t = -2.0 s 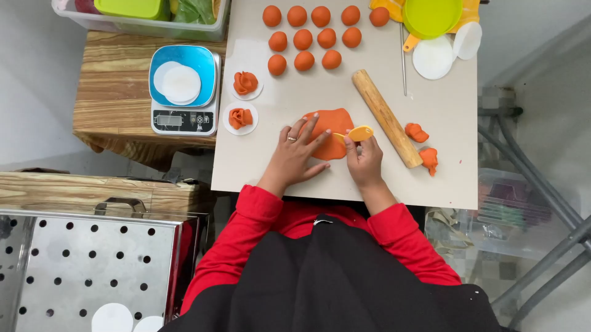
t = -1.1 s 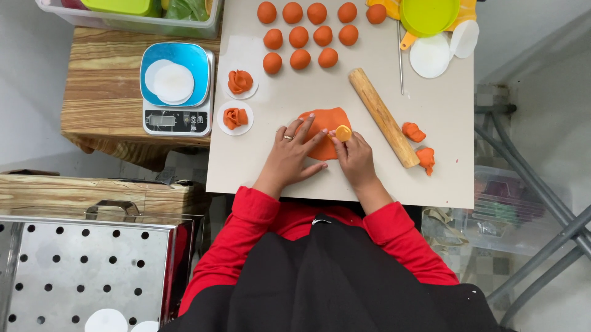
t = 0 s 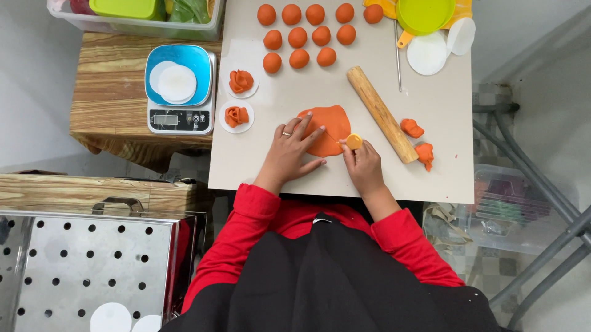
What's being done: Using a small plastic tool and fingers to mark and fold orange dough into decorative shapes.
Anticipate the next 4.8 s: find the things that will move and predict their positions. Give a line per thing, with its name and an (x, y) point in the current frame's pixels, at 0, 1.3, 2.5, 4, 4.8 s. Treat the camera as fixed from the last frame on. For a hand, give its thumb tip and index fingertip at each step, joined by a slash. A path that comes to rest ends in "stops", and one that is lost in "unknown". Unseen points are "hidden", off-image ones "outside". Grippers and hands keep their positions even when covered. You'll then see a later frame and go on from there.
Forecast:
yellow plastic scraper: (352, 141) (375, 145) (341, 113) (348, 112) (364, 107)
left hand: (325, 161)/(323, 128) (349, 182)/(343, 148) (346, 178)/(340, 146) stops
right hand: (343, 144)/(345, 146) (364, 148)/(365, 145) (333, 118)/(342, 98) (339, 117)/(343, 100) (356, 109)/(362, 97)

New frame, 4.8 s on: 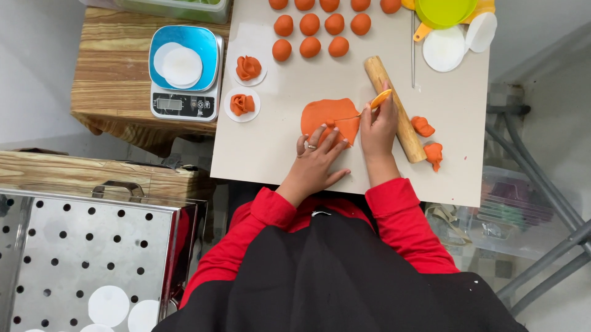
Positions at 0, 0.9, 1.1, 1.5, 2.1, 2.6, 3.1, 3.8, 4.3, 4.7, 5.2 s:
yellow plastic scraper: (376, 101) (375, 107) (374, 105) (360, 75) (351, 88) (348, 88) (349, 86) (348, 88) (341, 92) (338, 96) (337, 97)
left hand: (350, 172)/(346, 143) (314, 111)/(314, 102) (316, 115)/(314, 104) stops
right hand: (367, 104)/(375, 91) (364, 104)/(376, 98) (362, 102)/(374, 91) (348, 77)/(368, 56) (340, 93)/(351, 72) (339, 94)/(348, 72) (340, 92)/(349, 70) (339, 94)/(346, 75) (332, 99)/(336, 80) (329, 103)/(333, 88) (329, 105)/(332, 90)

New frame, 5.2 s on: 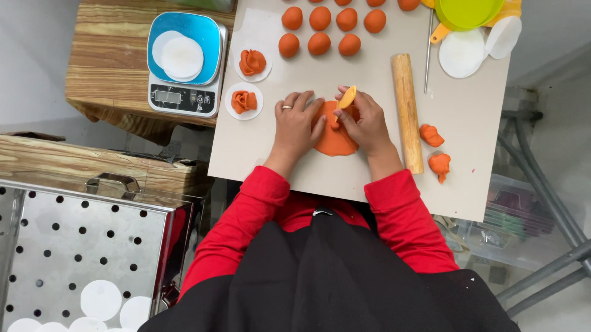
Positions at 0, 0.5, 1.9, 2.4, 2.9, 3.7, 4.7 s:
yellow plastic scraper: (345, 101) (348, 94) (310, 108) (303, 120) (295, 122) (307, 98) (325, 114)
left hand: (323, 118)/(322, 102) (323, 118)/(321, 101) (316, 110)/(319, 106) (313, 115)/(317, 113) (306, 117)/(306, 114) (305, 113)/(306, 112) (315, 119)/(319, 116)
right hand: (335, 109)/(340, 93) (338, 103)/(342, 91) (334, 109)/(338, 92) (386, 73)/(385, 64) (384, 72)/(386, 64) (379, 74)/(383, 64) (378, 74)/(382, 66)

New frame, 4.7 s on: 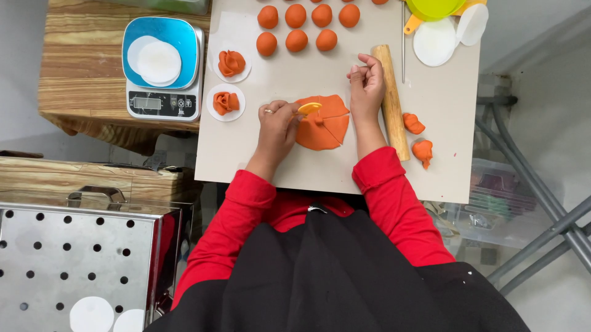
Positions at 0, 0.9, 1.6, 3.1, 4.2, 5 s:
yellow plastic scraper: (307, 109) (312, 113) (311, 114) (304, 121) (309, 124) (276, 159)
left hand: (298, 115)/(302, 111) (306, 115)/(307, 114) (309, 116)/(309, 116) (310, 130)/(308, 128) (310, 130)/(308, 131) (282, 169)/(281, 165)

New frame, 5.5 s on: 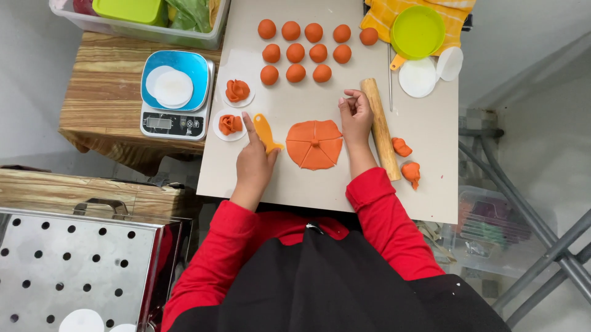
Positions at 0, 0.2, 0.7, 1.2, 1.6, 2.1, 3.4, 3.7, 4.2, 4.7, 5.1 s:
yellow plastic scraper: (265, 135) (277, 110) (290, 104) stops
left hand: (277, 152)/(242, 116) (283, 138)/(250, 97) (287, 127)/(282, 113) (286, 120)/(285, 111) (297, 129)/(295, 121) (300, 130)/(298, 124) (295, 129)/(296, 123) (295, 129)/(296, 123) (295, 129)/(297, 124) (294, 129)/(296, 125) (322, 140)/(330, 125)
right hand: (343, 100)/(346, 93) (344, 99)/(345, 93) (342, 96)/(343, 90) (342, 98)/(340, 95) (335, 115)/(333, 111) (331, 116)/(330, 114) (338, 149)/(343, 142) (338, 146)/(343, 142) (336, 139)/(340, 142) (331, 144)/(339, 139) (331, 141)/(341, 131)

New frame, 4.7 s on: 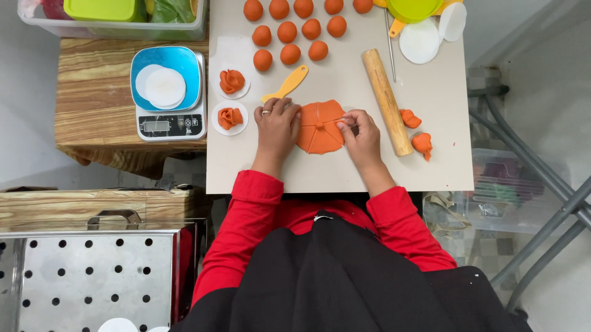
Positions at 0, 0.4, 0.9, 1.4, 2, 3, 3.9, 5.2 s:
left hand: (297, 114)/(298, 108) (327, 121)/(334, 104) (339, 127)/(339, 126) (340, 119)/(338, 119) (327, 109)/(329, 108) (313, 120)/(314, 118) (318, 136)/(315, 123) (317, 131)/(318, 120)
right hand: (338, 124)/(345, 118) (338, 121)/(347, 109) (345, 120)/(356, 105) (337, 131)/(343, 134) (333, 123)/(340, 121) (328, 130)/(331, 122) stops

